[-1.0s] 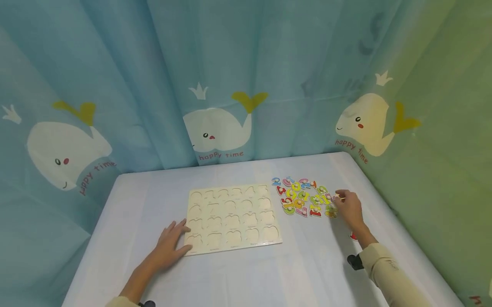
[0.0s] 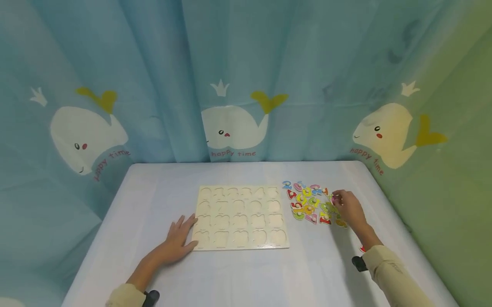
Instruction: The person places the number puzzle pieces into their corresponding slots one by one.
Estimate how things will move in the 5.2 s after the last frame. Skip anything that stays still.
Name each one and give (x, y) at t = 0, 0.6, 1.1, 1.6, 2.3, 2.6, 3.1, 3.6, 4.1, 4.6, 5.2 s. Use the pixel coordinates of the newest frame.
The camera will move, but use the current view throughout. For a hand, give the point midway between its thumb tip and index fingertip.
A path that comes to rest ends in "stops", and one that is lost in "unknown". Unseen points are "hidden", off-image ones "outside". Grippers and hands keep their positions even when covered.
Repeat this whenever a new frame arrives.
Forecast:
pink number 0 puzzle piece: (336, 200) (269, 195) (234, 199) (210, 196) (204, 192) stops
right hand: (335, 199) (267, 193) (231, 197) (207, 195) (202, 191) (202, 190) (204, 191) (214, 188) (242, 183) (276, 182) (311, 185)

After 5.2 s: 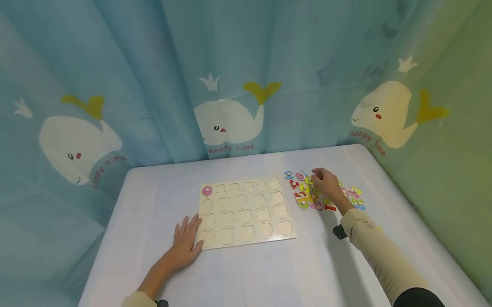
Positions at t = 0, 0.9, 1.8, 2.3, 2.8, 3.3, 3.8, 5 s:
orange-red number 1 puzzle piece: (327, 179) (327, 179) (327, 179) (327, 179) (327, 179) (327, 179) (327, 176) (262, 186)
right hand: (313, 175) (329, 178) (334, 190) (322, 193) (340, 193) (337, 184) (325, 176) (260, 184)

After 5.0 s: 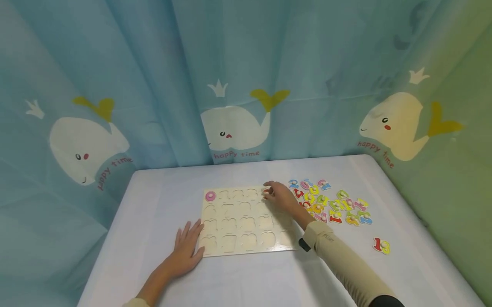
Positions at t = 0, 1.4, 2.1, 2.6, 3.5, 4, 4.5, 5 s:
orange-red number 1 puzzle piece: (266, 194) (224, 196) stops
blue number 2 puzzle piece: (293, 183) (293, 183) (293, 183) (282, 181) (238, 193) stops
right hand: (264, 191) (226, 191) (292, 178) (282, 178) (235, 192) (237, 192) (270, 187) (313, 182)

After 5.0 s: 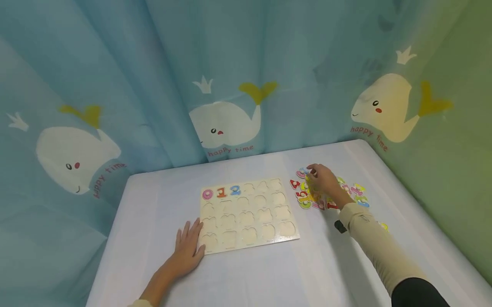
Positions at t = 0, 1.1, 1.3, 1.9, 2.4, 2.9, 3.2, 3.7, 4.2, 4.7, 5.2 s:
green number 3 puzzle piece: (338, 182) (338, 182) (338, 182) (338, 182) (338, 182) (338, 182) (338, 182) (337, 180) (306, 182) (260, 187) (248, 187)
right hand: (308, 172) (364, 198) (359, 197) (334, 187) (334, 179) (336, 188) (350, 183) (337, 178) (305, 177) (259, 185) (246, 184)

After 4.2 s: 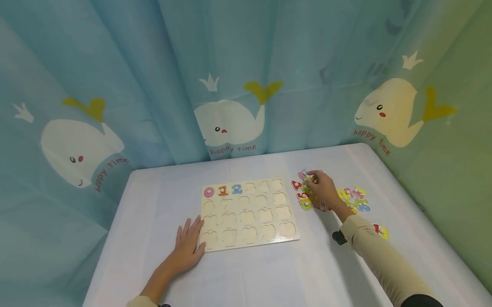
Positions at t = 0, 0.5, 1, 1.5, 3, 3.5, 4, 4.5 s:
green number 3 puzzle piece: (308, 183) (262, 187) (250, 187) stops
red number 4 puzzle piece: (296, 184) (296, 184) (296, 184) (296, 184) (274, 184) (264, 185) stops
right hand: (307, 178) (261, 185) (248, 184) (248, 183) (272, 184) (261, 183) (271, 179) (306, 186)

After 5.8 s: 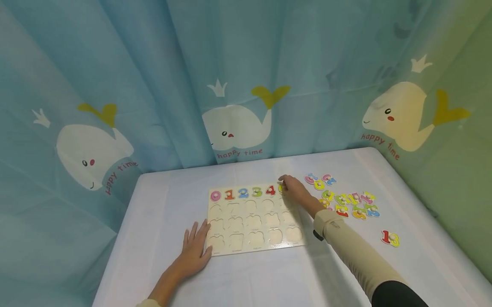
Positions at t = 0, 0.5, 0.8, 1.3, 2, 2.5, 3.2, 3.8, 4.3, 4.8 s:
right hand: (282, 184) (284, 185) (302, 182) (324, 190) (339, 186) (346, 192) (374, 193) (369, 198) (359, 202) (324, 200)

